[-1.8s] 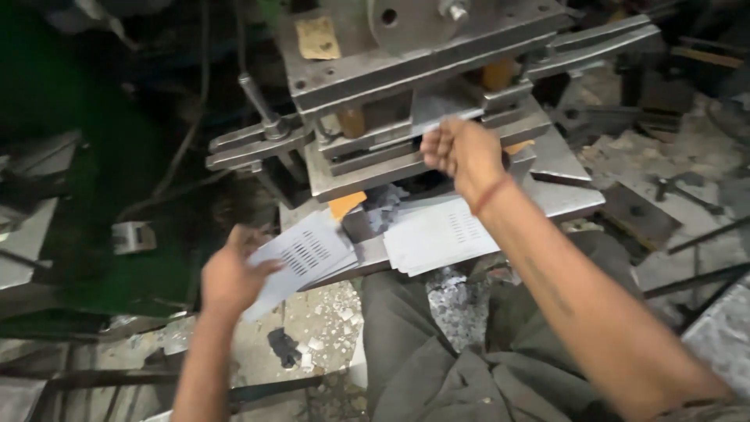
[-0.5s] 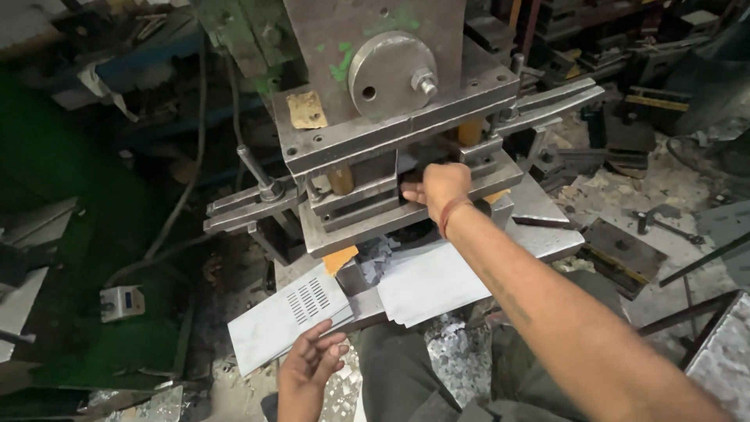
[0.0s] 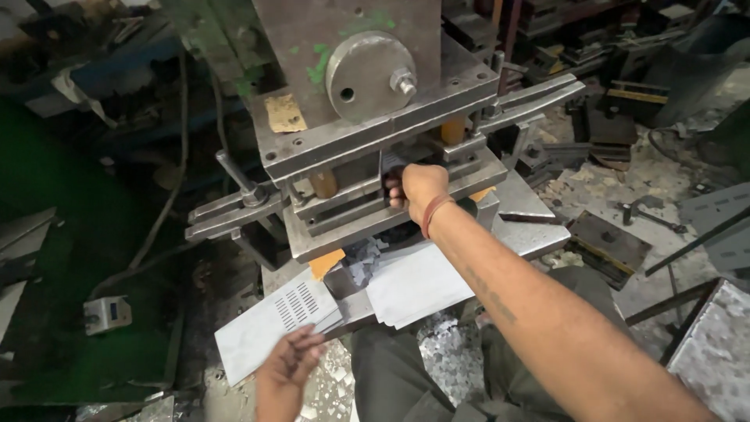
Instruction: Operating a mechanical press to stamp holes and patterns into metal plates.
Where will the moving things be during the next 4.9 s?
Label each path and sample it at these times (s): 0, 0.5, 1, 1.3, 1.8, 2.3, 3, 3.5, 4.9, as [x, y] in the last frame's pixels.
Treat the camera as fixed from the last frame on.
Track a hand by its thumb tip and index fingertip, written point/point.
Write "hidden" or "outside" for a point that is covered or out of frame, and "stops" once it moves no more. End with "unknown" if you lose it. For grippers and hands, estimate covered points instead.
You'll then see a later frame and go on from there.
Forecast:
slotted metal plate: [398, 161] [395, 163] [405, 165] [420, 257] [419, 271] [418, 286] [418, 286] [418, 286] hidden
slotted metal plate: [274, 324] [281, 317] [254, 351] [291, 359] [402, 267] [395, 304] [400, 162] [401, 159] [420, 291]
slotted metal plate: hidden hidden [246, 345] [246, 345] [246, 345] [246, 345] [246, 345] [246, 345] [259, 329]
left hand: [316, 353]/[311, 329] [291, 356]/[264, 300] [237, 346]/[228, 332] [266, 362]/[259, 346] [358, 296]/[341, 254] [369, 296]/[351, 260] [348, 343]/[339, 311] [313, 343]/[306, 317] [235, 334]/[221, 320]
right hand: [408, 178]/[394, 175] [409, 178]/[393, 181] [415, 179]/[406, 185] [450, 276]/[447, 286] [445, 256]/[439, 263] [437, 286]/[429, 292] [420, 175]/[408, 172] [411, 173]/[397, 172] [430, 328]/[426, 326]

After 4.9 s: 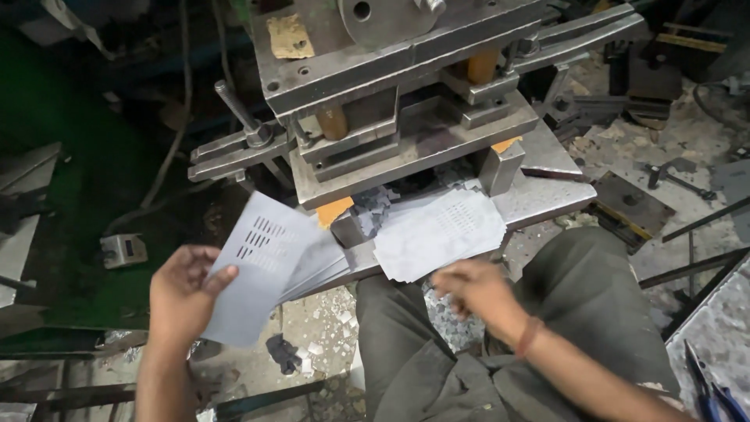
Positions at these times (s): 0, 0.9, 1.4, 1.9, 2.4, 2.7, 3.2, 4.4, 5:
slotted metal plate: [255, 270] [430, 177] [421, 101] [424, 100] [408, 113] [425, 106] [430, 242] stops
slotted metal plate: [316, 260] [316, 260] [316, 260] [316, 260] [287, 256] [258, 281] [383, 285] [416, 103] [413, 110]
left hand: [238, 275]/[223, 260] [334, 252]/[317, 217] [339, 305]/[329, 273] [300, 285]/[293, 263] [291, 282]/[263, 240] [240, 279]/[228, 269] [356, 281]/[348, 266] [334, 297]/[331, 276] [300, 295]/[274, 240]
right hand: [434, 282]/[430, 279] [476, 189]/[466, 200] [435, 118]/[424, 110] [423, 123]/[408, 123] [432, 115]/[415, 123] [434, 124]/[420, 128] [447, 278]/[439, 281] [425, 125]/[410, 121] [429, 119]/[413, 124]

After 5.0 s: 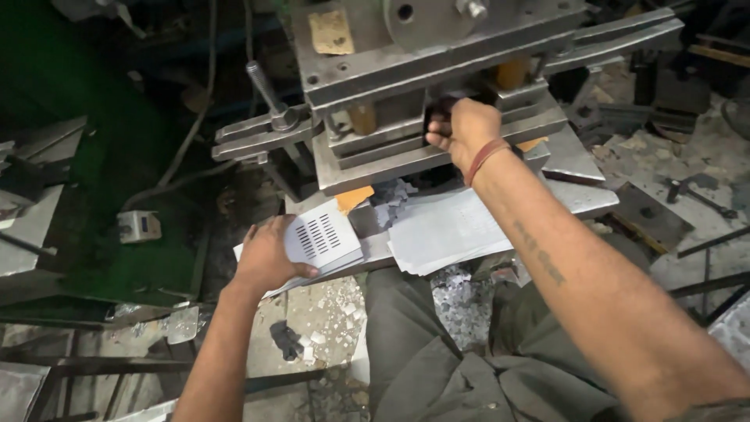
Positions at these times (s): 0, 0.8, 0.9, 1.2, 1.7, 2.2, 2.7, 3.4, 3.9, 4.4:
slotted metal plate: [443, 98] [451, 229] [451, 229] [451, 229] [451, 229] [451, 229] [451, 229] [451, 229] hidden hidden
slotted metal plate: [305, 244] [431, 246] [445, 217] [459, 118] [457, 86] [459, 87] [444, 104] [462, 216] [488, 225] [488, 225]
slotted metal plate: hidden [300, 249] [300, 249] [300, 249] [300, 249] [300, 249] [307, 250] [300, 256] [407, 253] [455, 94]
left hand: [316, 277]/[293, 221] [397, 231]/[388, 209] [377, 222]/[367, 198] [348, 248]/[339, 223] [364, 274]/[357, 249] [338, 270]/[332, 250] [314, 268]/[293, 227] [295, 262]/[275, 234] [355, 247]/[344, 214] [325, 281]/[319, 253]
right hand: [459, 108]/[442, 113] [459, 244]/[457, 255] [479, 220]/[469, 221] [481, 121]/[477, 125] [466, 107]/[450, 105] [460, 117]/[443, 112] [464, 108]/[452, 113] [489, 237]/[483, 245] [449, 256]/[441, 262] [465, 117]/[454, 110]

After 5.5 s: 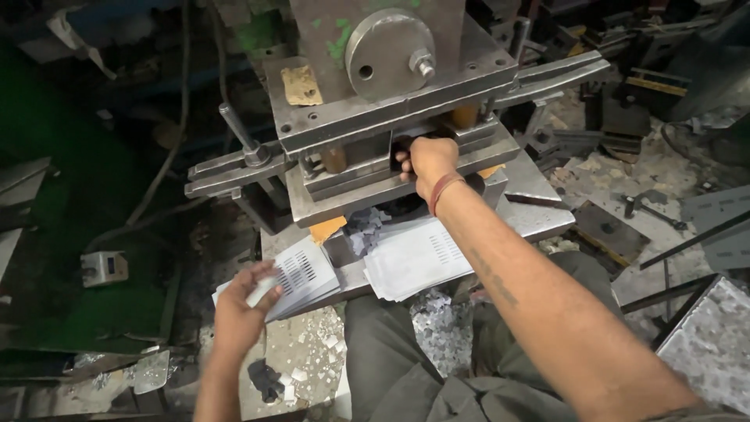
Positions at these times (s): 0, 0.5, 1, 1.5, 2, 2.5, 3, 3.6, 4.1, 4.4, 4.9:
slotted metal plate: [410, 134] [423, 199] [420, 256] [420, 256] [420, 256] [420, 256] [420, 256] [420, 256] hidden hidden hidden
slotted metal plate: [285, 279] [280, 281] [273, 305] [418, 172] [413, 125] [408, 131] [412, 131] [411, 169] [419, 259] stops
slotted metal plate: hidden hidden hidden [273, 288] [273, 288] [273, 288] [284, 275] [243, 318] [386, 306] [424, 189] [409, 127]
left hand: [284, 293]/[270, 261] [291, 311]/[268, 261] [260, 303]/[251, 287] [307, 305]/[300, 277] [329, 343]/[323, 320] [335, 338]/[329, 313] [301, 297]/[269, 256] [224, 310]/[209, 301] [363, 292]/[356, 274] [318, 286]/[307, 260] [337, 320]/[328, 295]
right hand: [420, 151]/[404, 147] [452, 212]/[445, 231] [389, 319]/[381, 299] [450, 172]/[440, 173] [429, 146]/[417, 141] [417, 151]/[403, 147] [419, 148]/[407, 149] [441, 176]/[429, 177] [425, 302]/[419, 305] [463, 197]/[454, 196] [428, 141]/[416, 139]

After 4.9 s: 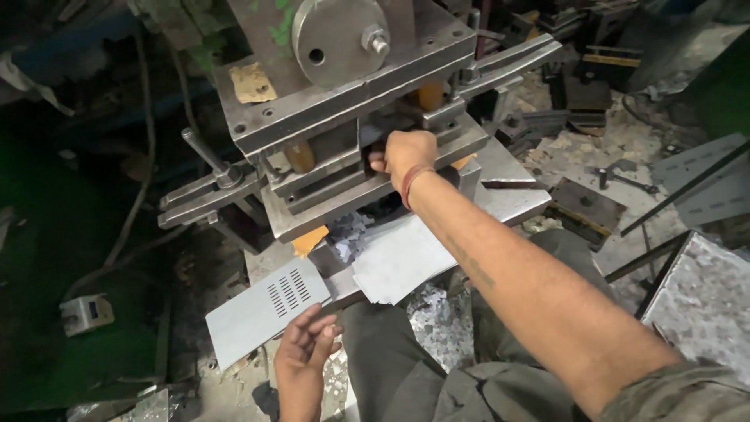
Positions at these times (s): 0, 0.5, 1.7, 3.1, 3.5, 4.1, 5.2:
slotted metal plate: [377, 131] [372, 135] [371, 282] [371, 282] [371, 282] [371, 282] hidden
slotted metal plate: [267, 311] [267, 311] [366, 292] [374, 137] [375, 143] [404, 233] [398, 261]
slotted metal plate: hidden hidden [255, 313] [255, 313] [261, 308] [242, 357] [386, 174]
left hand: [330, 335]/[318, 310] [298, 325]/[280, 293] [335, 285]/[329, 262] [286, 340]/[258, 278] [283, 346]/[257, 283] [233, 360]/[233, 347] [315, 347]/[310, 320]
right hand: [397, 144]/[385, 143] [393, 147]/[379, 146] [407, 288]/[406, 297] [390, 152]/[376, 155] [395, 149]/[381, 153] [443, 246]/[434, 251] [414, 177]/[409, 177]

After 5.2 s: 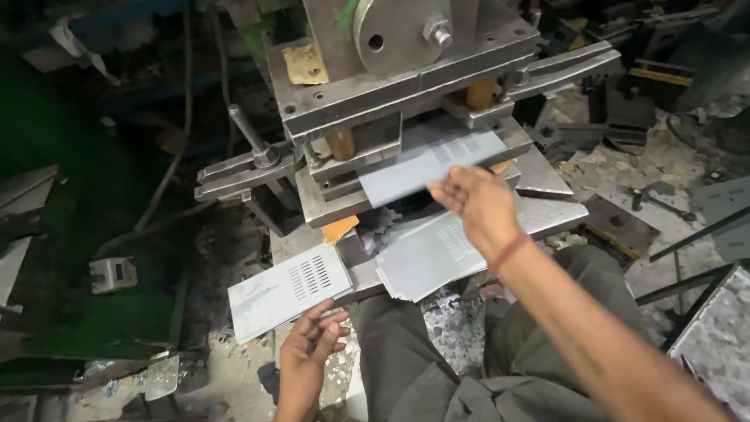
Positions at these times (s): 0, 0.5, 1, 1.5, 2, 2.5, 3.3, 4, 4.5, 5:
slotted metal plate: [431, 164] [428, 121] [423, 120] [420, 126] [426, 175] [433, 259] [433, 259] [433, 259] [433, 259] hidden
slotted metal plate: [288, 291] [288, 291] [288, 291] [291, 276] [280, 342] [409, 292] [417, 122] [420, 126] [432, 192] [462, 241]
slotted metal plate: hidden hidden hidden hidden [321, 271] [321, 271] [321, 271] [321, 271] [330, 278] [431, 302]
left hand: [335, 330]/[331, 303] [353, 337]/[346, 314] [314, 303]/[306, 278] [302, 310]/[279, 256] [260, 338]/[253, 326] [375, 281]/[370, 257] [336, 326]/[328, 301] [298, 328]/[275, 260] [271, 313]/[248, 282] [360, 314]/[363, 304]
right hand: [454, 172]/[448, 171] [438, 140]/[423, 137] [423, 143]/[411, 141] [429, 141]/[412, 145] [461, 187]/[453, 194] [440, 294]/[431, 294] [436, 141]/[422, 137] [431, 144]/[420, 141] [469, 211]/[460, 211] [426, 311]/[417, 304]

